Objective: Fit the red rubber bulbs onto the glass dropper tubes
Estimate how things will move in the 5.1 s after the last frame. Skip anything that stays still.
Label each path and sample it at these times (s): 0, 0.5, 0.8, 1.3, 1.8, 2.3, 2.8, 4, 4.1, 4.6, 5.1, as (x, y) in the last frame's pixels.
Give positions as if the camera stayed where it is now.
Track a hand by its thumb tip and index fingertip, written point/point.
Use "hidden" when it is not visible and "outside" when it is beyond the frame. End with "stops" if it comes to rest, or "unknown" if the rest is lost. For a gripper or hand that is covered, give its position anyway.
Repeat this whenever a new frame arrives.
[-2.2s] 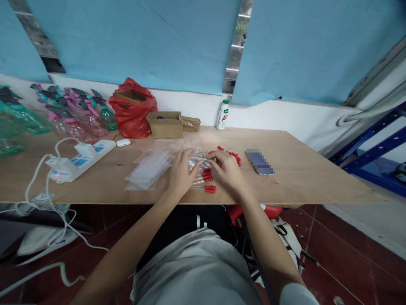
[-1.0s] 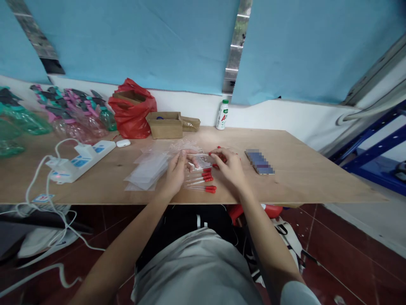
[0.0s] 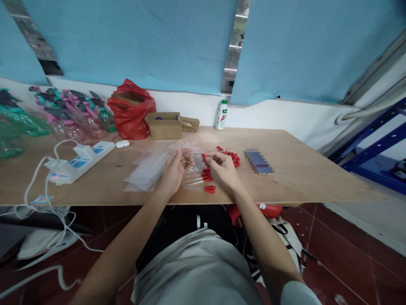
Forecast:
clear glass dropper tube: (192, 155) (191, 155) (192, 157) (190, 159) (191, 160) (190, 159) (189, 159) (187, 159) stops
red rubber bulb: (204, 156) (203, 156) (202, 158) (200, 160) (201, 161) (199, 161) (200, 160) (197, 162) stops
left hand: (181, 148)/(190, 153) (179, 146)/(187, 154) (176, 145)/(182, 157) (176, 145)/(178, 159) (178, 148)/(183, 160) (180, 149)/(185, 161) (173, 146)/(180, 160) (171, 146)/(175, 160) (171, 147)/(176, 160) (172, 147)/(177, 161) (167, 146)/(178, 159)
right hand: (205, 158)/(203, 157) (202, 159)/(202, 158) (201, 161)/(200, 159) (198, 163)/(198, 162) (200, 162)/(198, 162) (200, 164)/(197, 165) (200, 163)/(197, 163) (199, 166)/(198, 164) (200, 165)/(198, 164) (199, 166)/(198, 165) (197, 166)/(197, 161)

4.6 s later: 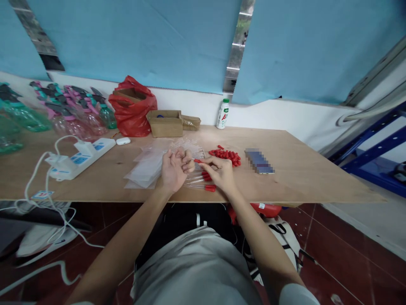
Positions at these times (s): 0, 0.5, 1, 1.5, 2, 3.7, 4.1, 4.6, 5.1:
clear glass dropper tube: (188, 158) (188, 158) (193, 163) (198, 165) (196, 170) hidden hidden hidden hidden
red rubber bulb: (198, 160) (198, 160) (206, 160) (211, 164) (208, 170) stops
red rubber bulb: hidden hidden hidden hidden hidden (219, 166) (219, 166) (214, 163) (205, 159)
left hand: (174, 144)/(179, 159) (168, 143)/(179, 157) (170, 149)/(174, 154) (172, 151)/(178, 158) (190, 158)/(194, 165) (194, 154)/(199, 159) (193, 155)/(197, 157) (196, 156)/(196, 158) (197, 155)/(194, 161)
right hand: (200, 164)/(199, 163) (199, 164)/(199, 160) (207, 162)/(206, 162) (209, 166)/(207, 166) (215, 166)/(211, 166) (221, 162)/(218, 163) (223, 167)/(219, 167) (219, 164)/(214, 163) (201, 163)/(204, 161)

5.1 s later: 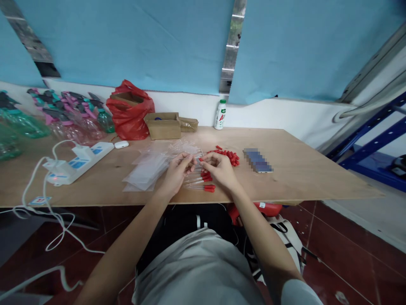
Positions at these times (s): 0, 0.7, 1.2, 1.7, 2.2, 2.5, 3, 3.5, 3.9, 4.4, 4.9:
red rubber bulb: (202, 159) (202, 159) (203, 159) (202, 160) (202, 160) (204, 160) (204, 160) (208, 152) (205, 154) (204, 157) (203, 158)
left hand: (194, 156)/(192, 162) (195, 157)/(192, 162) (196, 159)/(192, 165) (196, 159)/(193, 164) (196, 159)/(193, 164) (197, 160)/(194, 163) (197, 161)/(193, 164) (208, 167)/(207, 167) (199, 160)/(198, 153) (197, 163)/(198, 167) (196, 160)/(199, 166)
right hand: (199, 164)/(202, 161) (200, 162)/(202, 160) (200, 163)/(202, 161) (201, 164)/(202, 162) (201, 163)/(204, 161) (202, 162)/(204, 161) (202, 163)/(203, 162) (208, 154)/(209, 153) (204, 157)/(208, 155) (200, 160)/(202, 157) (199, 161)/(202, 158)

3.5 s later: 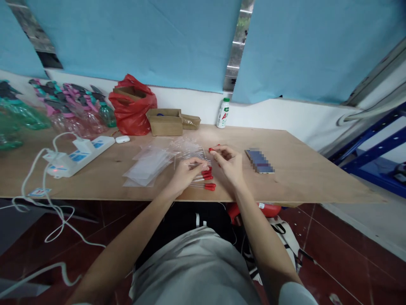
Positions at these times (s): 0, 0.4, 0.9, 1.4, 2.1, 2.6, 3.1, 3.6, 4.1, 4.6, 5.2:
clear glass dropper tube: (199, 164) (197, 155) (197, 156) (196, 156) (197, 159) stops
red rubber bulb: (211, 150) (209, 152) (207, 155) (206, 156) (204, 157) (204, 159) (205, 161) (207, 158) (205, 163) (207, 159) (209, 159)
left hand: (210, 165)/(209, 166) (202, 158)/(201, 151) (199, 161)/(200, 165) (199, 158)/(201, 164) (199, 160)/(203, 163) (199, 161)/(204, 164) (199, 163)/(202, 166) (199, 162)/(201, 160) (199, 164)/(198, 167) (199, 162)/(198, 159) (198, 159)/(199, 162)
right hand: (211, 152)/(212, 151) (207, 155)/(211, 153) (203, 158)/(205, 155) (202, 159)/(204, 156) (203, 159)/(202, 155) (202, 159)/(201, 157) (203, 162)/(201, 161) (204, 161)/(205, 158) (203, 163)/(201, 163) (205, 159)/(205, 158) (205, 161)/(205, 159)

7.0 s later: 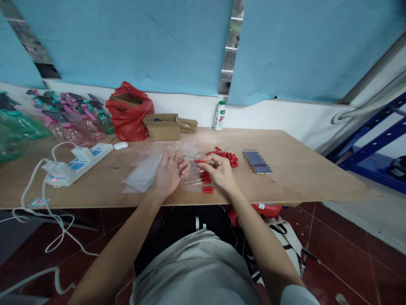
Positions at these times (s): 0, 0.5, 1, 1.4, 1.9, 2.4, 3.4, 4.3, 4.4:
right hand: (198, 164)/(200, 164) (198, 165)/(199, 164) (198, 165)/(199, 165) (199, 165)/(200, 166) (198, 164)/(198, 161) (199, 163)/(200, 171) (200, 165)/(203, 173) stops

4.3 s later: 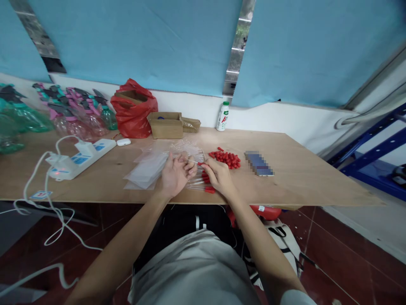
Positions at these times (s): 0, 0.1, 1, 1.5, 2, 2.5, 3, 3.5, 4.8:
clear glass dropper tube: (191, 162) (191, 162) (191, 161) (192, 157) (192, 157) (196, 158) (196, 169) stops
red rubber bulb: (200, 164) (200, 164) (200, 165) (204, 161) (204, 159) (206, 159) (208, 169) stops
left hand: (172, 147)/(181, 163) (172, 147)/(181, 164) (172, 149)/(181, 164) (184, 149)/(189, 157) (188, 150)/(190, 158) (192, 154)/(195, 160) (185, 158)/(185, 160) (197, 169)/(201, 169) (196, 165)/(201, 162)
right hand: (203, 166)/(205, 174) (203, 167)/(205, 174) (202, 166)/(204, 174) (202, 165)/(201, 162) (205, 163)/(203, 158) (206, 160)/(205, 160) (208, 169)/(208, 171) (216, 165)/(208, 165) (223, 160)/(217, 161)

